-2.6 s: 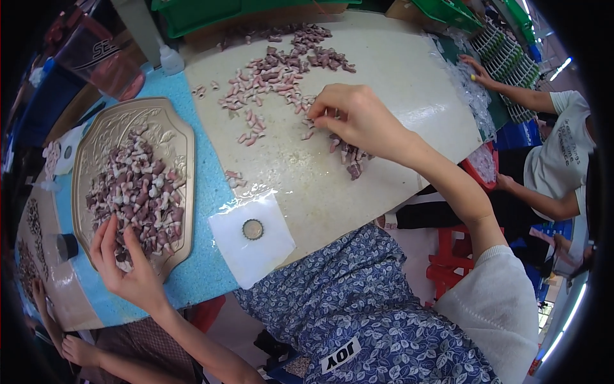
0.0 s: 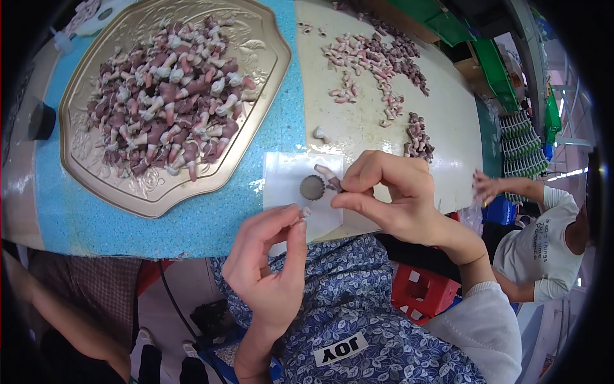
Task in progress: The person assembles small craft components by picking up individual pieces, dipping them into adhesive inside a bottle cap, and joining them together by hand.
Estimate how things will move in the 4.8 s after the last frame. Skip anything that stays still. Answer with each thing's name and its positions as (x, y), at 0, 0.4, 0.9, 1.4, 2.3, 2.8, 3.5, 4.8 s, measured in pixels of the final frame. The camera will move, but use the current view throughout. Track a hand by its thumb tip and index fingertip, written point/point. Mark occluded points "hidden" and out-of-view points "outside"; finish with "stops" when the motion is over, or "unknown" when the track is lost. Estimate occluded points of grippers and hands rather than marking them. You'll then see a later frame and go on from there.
mauve figurine torso: (331, 180) (351, 211) (340, 227) (344, 236) hidden hidden hidden hidden
small white and pink figurine arm: (304, 213) (316, 221) (318, 231) (328, 243) hidden hidden hidden hidden
mauve figurine torso: hidden hidden hidden hidden (404, 129) (399, 125) (316, 174) (344, 214)
small white and pink figurine arm: (320, 135) (320, 135) (320, 135) (320, 135) (320, 135) (307, 175) (289, 226) (321, 218)
left hand: (299, 224)/(294, 210) (320, 229)/(307, 210) (325, 235)/(318, 224) (334, 246)/(332, 235) (111, 99)/(100, 78) (308, 134)/(321, 116) (285, 234)/(278, 218) (317, 226)/(309, 207)
right hand: (340, 201)/(355, 190) (362, 236)/(374, 221) (350, 253)/(368, 234) (346, 239)/(359, 231) (411, 136)/(410, 126) (412, 130)/(409, 117) (324, 193)/(338, 185) (357, 242)/(374, 223)

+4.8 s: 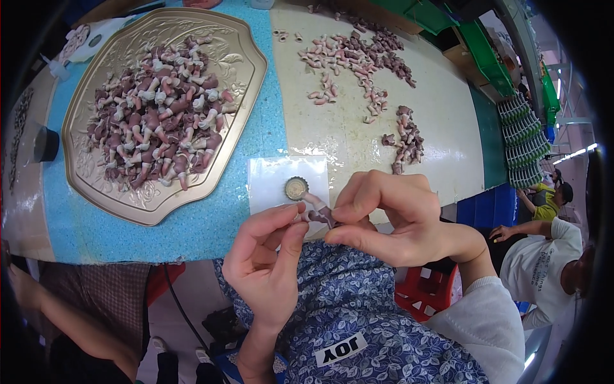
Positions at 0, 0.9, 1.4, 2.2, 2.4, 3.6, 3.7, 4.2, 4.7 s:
mauve figurine torso: (321, 211) (329, 236) (329, 258) (111, 151) hidden hidden hidden hidden hidden
small white and pink figurine arm: (304, 217) (325, 245) (317, 260) (111, 144) hidden hidden hidden hidden hidden
mauve figurine torso: (389, 140) (389, 140) (389, 140) (384, 139) (394, 125) hidden hidden (449, 104) (416, 77)
left hand: (301, 226)/(291, 208) (320, 244)/(321, 242) (328, 257)/(323, 245) (119, 140)/(110, 100) (309, 141)/(323, 123) (268, 337)/(267, 339) (242, 332)/(241, 334) (232, 315)/(233, 316) (237, 325)/(241, 325)
right hand: (337, 239)/(352, 219) (332, 248)/(347, 237) (332, 274)/(334, 243) (382, 145)/(380, 133) (393, 129)/(394, 118) (459, 114)/(452, 96) outside (451, 99)/(448, 100) (419, 79)/(413, 74)

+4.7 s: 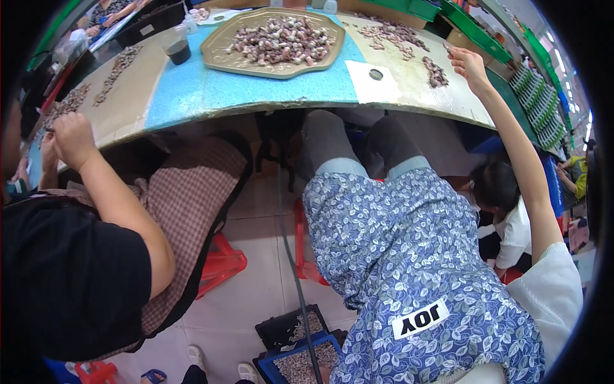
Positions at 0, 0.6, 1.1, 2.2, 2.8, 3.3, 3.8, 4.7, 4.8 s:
mauve figurine torso: (448, 48) (455, 42) (466, 33) (394, 22) (433, 57) (436, 68) (433, 74) (463, 54) (453, 58)
handful of white and pink figurine arms: hidden hidden (261, 130) (314, 145) (327, 71) (332, 78) (308, 83) hidden hidden
left hand: (293, 334)/(297, 335) (293, 380)/(300, 379) (291, 113)/(286, 144) (320, 105)/(323, 111) (342, 54)/(343, 63) (343, 54)/(356, 66) (313, 52)/(331, 63) (369, 57)/(361, 56) (369, 44)/(364, 49)
right hand: (451, 49)/(447, 49) (451, 49)/(441, 51) (468, 45)/(456, 42) (395, 33)/(387, 35) (435, 80)/(433, 79) (437, 89)/(435, 85) (430, 87)/(429, 82) (459, 71)/(455, 69) (451, 74)/(447, 72)

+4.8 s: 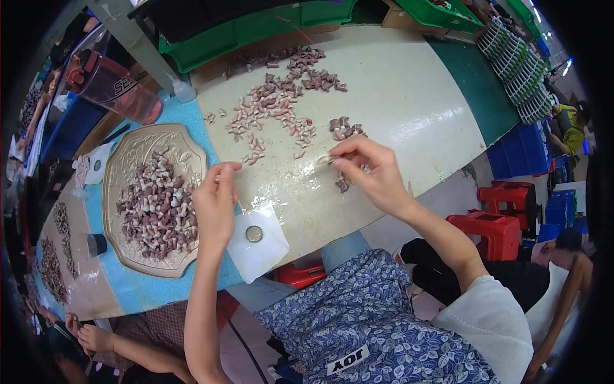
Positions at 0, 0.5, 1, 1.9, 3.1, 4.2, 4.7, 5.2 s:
mauve figurine torso: (330, 159) (282, 167) (281, 131) (267, 213) (261, 223) (265, 261) (250, 276) (162, 239)
small white and pink figurine arm: hidden hidden hidden hidden (255, 252) (260, 269) (245, 276) (160, 237)
left hand: (231, 169)/(233, 165) (241, 185)/(242, 179) (255, 177)/(254, 170) (310, 315)/(306, 310) (262, 257)/(247, 251) (255, 273)/(254, 271) (245, 283)/(262, 278) (168, 238)/(155, 229)
right hand: (341, 156)/(337, 149) (290, 171)/(286, 163) (285, 131)/(281, 128) (281, 221)/(276, 213) (274, 231)/(272, 226) (270, 271)/(285, 259) (256, 291)/(264, 281) (297, 155)/(300, 144)

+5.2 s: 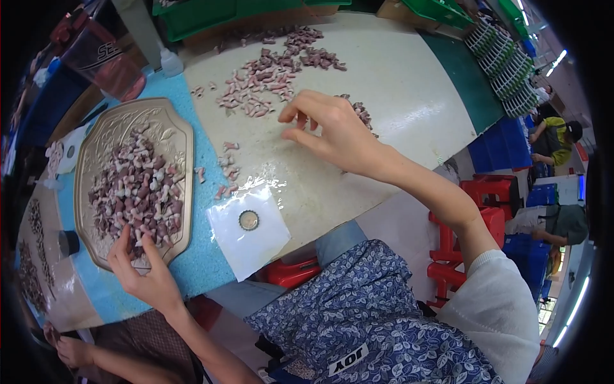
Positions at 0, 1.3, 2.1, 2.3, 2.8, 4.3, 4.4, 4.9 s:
mauve figurine torso: hidden (264, 195) (242, 211) (242, 211) (254, 234) (119, 238) hidden hidden
small white and pink figurine arm: hidden (223, 216) (243, 248) (242, 244) (248, 244) (117, 235) hidden hidden
mauve figurine torso: hidden hidden hidden hidden hidden hidden (330, 103) (280, 159)
left hand: (142, 238)/(126, 228) (227, 222)/(215, 212) (246, 256)/(233, 249) (244, 253)/(232, 245) (249, 252)/(237, 242) (119, 239)/(115, 230) (123, 237)/(118, 228) (194, 180)/(190, 168)
right hand: (290, 132)/(293, 120) (281, 199)/(275, 182) (260, 222)/(260, 215) (261, 222)/(262, 214) (273, 247)/(273, 233) (339, 101)/(326, 96) (341, 101)/(326, 97) (291, 160)/(277, 154)

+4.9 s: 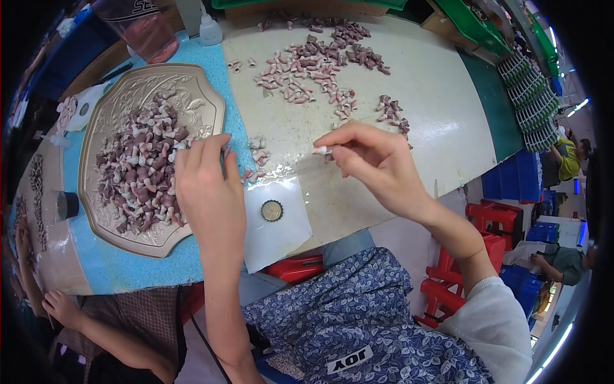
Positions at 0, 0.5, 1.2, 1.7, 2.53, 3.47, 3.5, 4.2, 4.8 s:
mauve figurine torso: (324, 151) (288, 185) (273, 198) (284, 224) (292, 244) (118, 196) (118, 196) hidden hidden
small white and pink figurine arm: (226, 150) (232, 192) (244, 251) (270, 233) (285, 257) (117, 193) (117, 193) hidden hidden
small white and pink figurine arm: hidden (247, 176) (247, 176) (247, 176) (247, 176) (247, 176) (247, 176) (252, 173) (208, 249)
left hand: (224, 155)/(222, 141) (226, 158)/(231, 141) (249, 256)/(235, 248) (272, 240)/(260, 228) (285, 255)/(282, 253) (122, 194)/(118, 185) (124, 192)/(119, 184) (244, 179)/(242, 170) (217, 245)/(206, 235)
right hand: (337, 154)/(321, 145) (297, 197)/(301, 188) (287, 214)/(289, 208) (299, 244)/(307, 228) (296, 254)/(315, 243) (390, 103)/(382, 93) (389, 103)/(381, 92) (292, 217)/(295, 202) (284, 211)/(291, 204)

